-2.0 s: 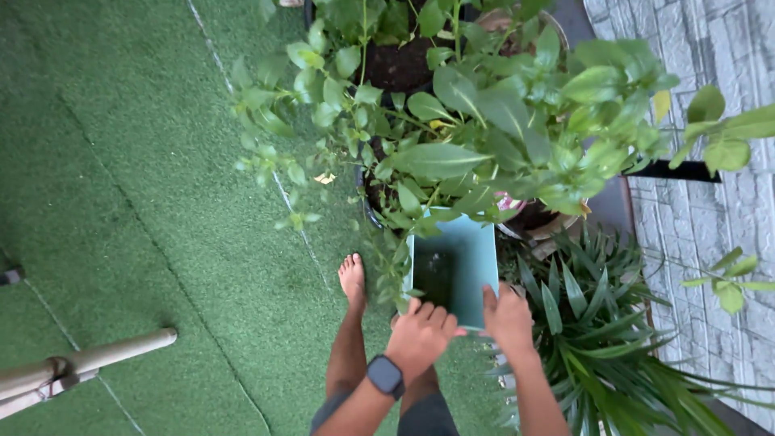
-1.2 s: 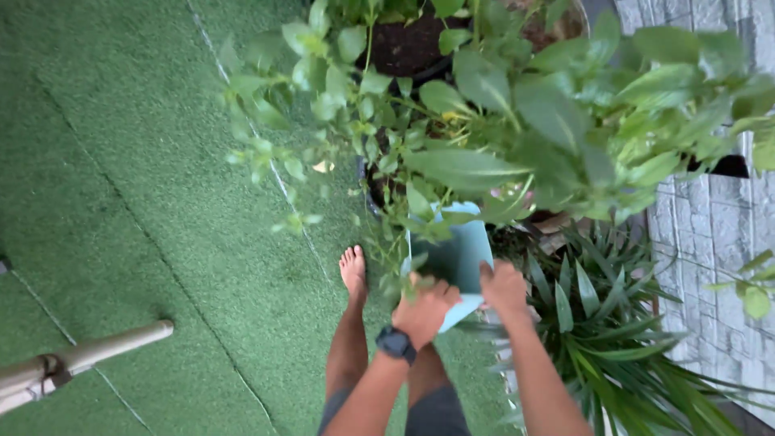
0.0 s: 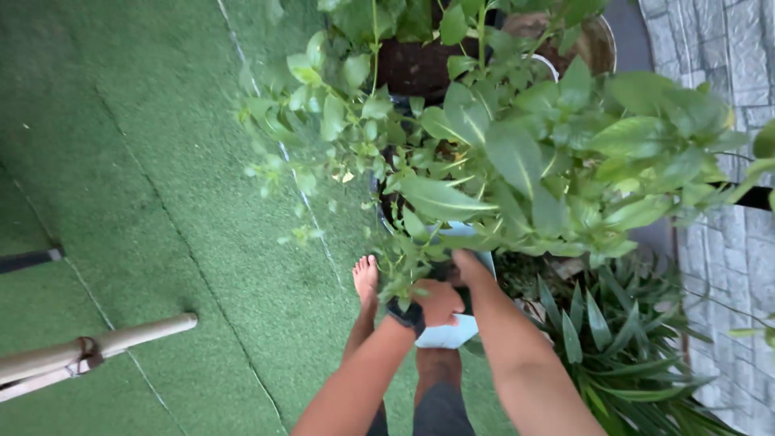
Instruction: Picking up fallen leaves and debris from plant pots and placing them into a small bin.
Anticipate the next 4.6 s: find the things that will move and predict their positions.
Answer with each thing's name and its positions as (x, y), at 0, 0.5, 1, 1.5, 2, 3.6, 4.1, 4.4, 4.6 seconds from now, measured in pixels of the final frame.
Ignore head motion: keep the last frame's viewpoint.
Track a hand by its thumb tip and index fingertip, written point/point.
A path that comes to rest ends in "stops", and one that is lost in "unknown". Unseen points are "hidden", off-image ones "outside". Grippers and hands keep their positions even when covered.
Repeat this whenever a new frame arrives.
light blue plastic bin: (454, 288) (448, 300) (456, 290) (475, 321) (477, 318) (459, 326) stops
left hand: (451, 319)/(449, 312) (443, 323)/(443, 318) (457, 336)/(456, 333) (472, 414)/(472, 412) (468, 392)/(464, 389) (455, 270)/(453, 261) (486, 295)/(510, 283) (438, 288)/(445, 287) (430, 273)/(439, 257)
right hand: (445, 232)/(439, 244) (464, 216)/(453, 214) (484, 299)/(485, 303) (513, 358)/(513, 360) (505, 351)/(505, 352) (479, 368)/(478, 370) (475, 371)/(476, 367) (479, 358)/(480, 365) (477, 367)/(477, 371)

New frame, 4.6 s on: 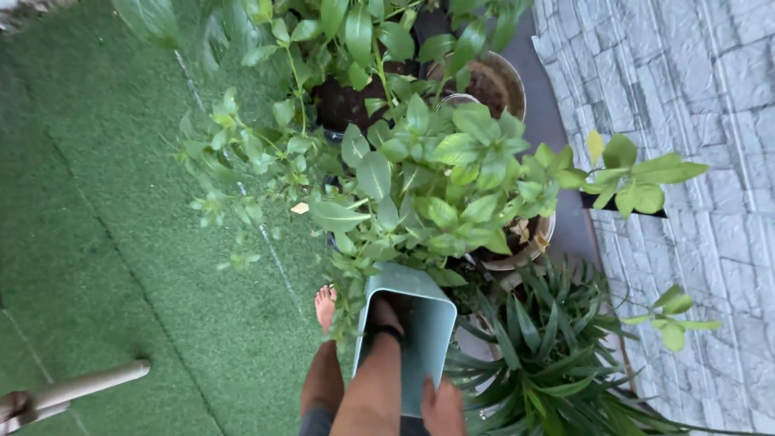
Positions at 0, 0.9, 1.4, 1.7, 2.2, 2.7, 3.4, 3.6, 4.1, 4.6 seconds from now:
light blue plastic bin: (406, 338) (407, 331) (382, 330) (403, 326) (401, 326) (400, 343) (397, 342) (397, 340) (410, 377) outside
left hand: (388, 290)/(393, 274) (390, 294)/(397, 291) (405, 269)/(434, 253) (402, 305)/(412, 309) (379, 276)/(391, 269) (431, 266)/(488, 288) (374, 353)/(381, 327) (373, 342)/(367, 312) (319, 423)/(287, 359) outside
right hand: (429, 375)/(432, 379) (430, 368)/(432, 371) (426, 376)/(427, 373) (425, 364)/(429, 369) (423, 367)/(425, 372) (417, 369)/(419, 374) (422, 376)/(424, 375) (423, 374)/(426, 377) outside/(451, 435) outside

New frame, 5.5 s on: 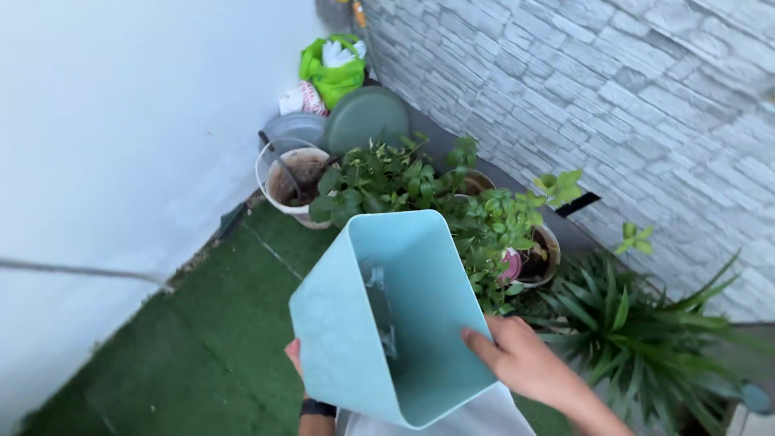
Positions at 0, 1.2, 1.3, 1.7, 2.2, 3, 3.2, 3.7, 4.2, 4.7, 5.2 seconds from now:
light blue plastic bin: (394, 317) (396, 277) (399, 277) (453, 252) (543, 255) (610, 334) (593, 329) (535, 310) (519, 293) (523, 288) (518, 296)
left hand: (294, 339)/(326, 312) (319, 308)/(336, 288) (323, 307)/(338, 290) (358, 286)/(372, 272) (447, 228)/(425, 213) (570, 332)/(563, 310) (560, 333)/(550, 311) (513, 319)/(500, 309) (495, 288)/(484, 285) (497, 290)/(489, 287) (497, 296)/(486, 283)
right hand: (465, 339)/(467, 348) (439, 257)/(437, 253) (484, 232)/(486, 229) (540, 212)/(509, 225) (596, 262)/(579, 261) (645, 350)/(640, 341) (623, 339)/(617, 331) (558, 310)/(553, 300) (537, 290)/(538, 277) (490, 300)/(482, 305) (512, 240)/(501, 240)

